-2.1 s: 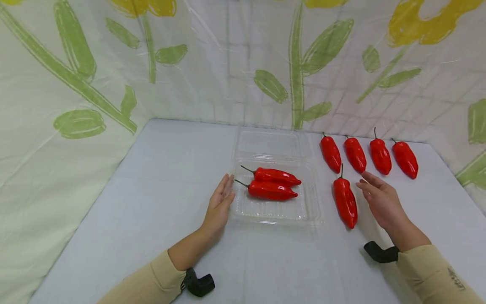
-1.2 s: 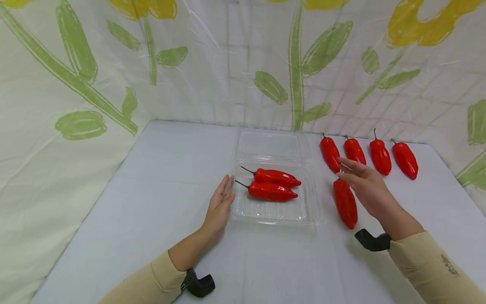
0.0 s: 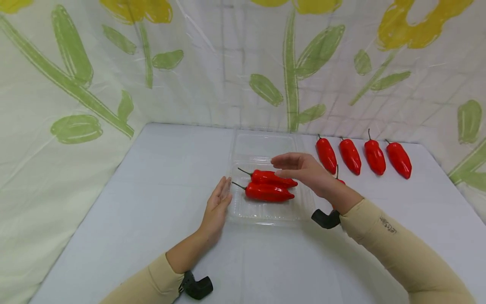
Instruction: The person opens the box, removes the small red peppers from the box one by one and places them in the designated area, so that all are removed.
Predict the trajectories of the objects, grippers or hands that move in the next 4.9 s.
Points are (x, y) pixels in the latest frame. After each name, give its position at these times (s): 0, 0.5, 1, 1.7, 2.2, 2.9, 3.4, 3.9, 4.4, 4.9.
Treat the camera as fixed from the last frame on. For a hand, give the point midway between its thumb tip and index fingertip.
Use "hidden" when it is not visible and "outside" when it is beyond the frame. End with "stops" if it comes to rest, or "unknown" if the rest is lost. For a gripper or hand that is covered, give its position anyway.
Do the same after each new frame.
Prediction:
red pepper: (268, 193) (268, 193) (268, 194) (267, 197) (267, 197) (267, 190) (277, 187) (292, 190) (308, 188) (322, 188)
right hand: (272, 167) (254, 175) (248, 183) (252, 193) (253, 195) (255, 187) (265, 183) (281, 184) (299, 182) (316, 181)

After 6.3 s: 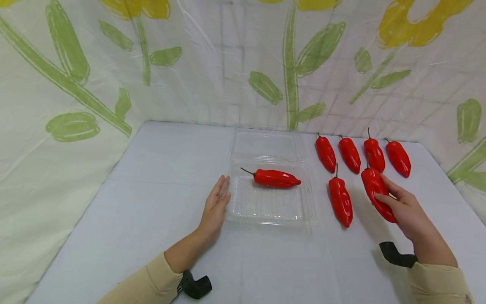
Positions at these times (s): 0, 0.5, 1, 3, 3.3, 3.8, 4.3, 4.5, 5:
red pepper: hidden hidden (374, 200) hidden (368, 185) stops

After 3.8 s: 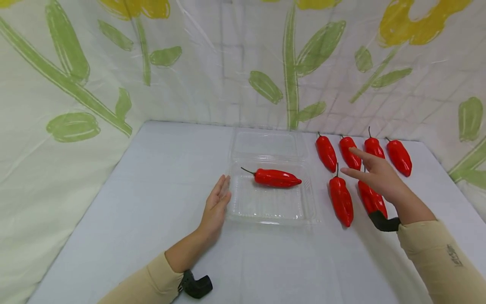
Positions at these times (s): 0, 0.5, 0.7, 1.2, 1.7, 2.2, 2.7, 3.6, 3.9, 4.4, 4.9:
red pepper: (276, 178) (276, 178) (276, 178) (276, 178) (276, 178) (274, 179) (271, 181) (272, 185) (269, 181) (272, 178) (296, 174)
right hand: (342, 158) (314, 154) (301, 154) (281, 161) (268, 172) (269, 176) (265, 182) (261, 188) (258, 184) (261, 178) (287, 170)

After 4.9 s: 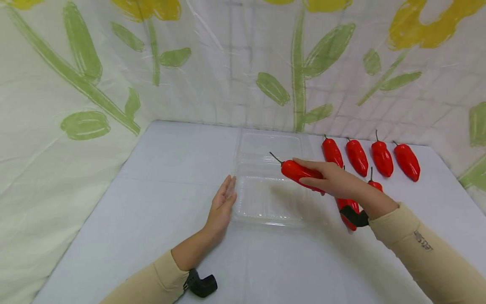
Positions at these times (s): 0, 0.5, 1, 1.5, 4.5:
red pepper: (302, 176) (336, 173) (365, 182) (395, 190) hidden
right hand: (293, 172) (330, 170) (361, 176) (391, 180) unknown

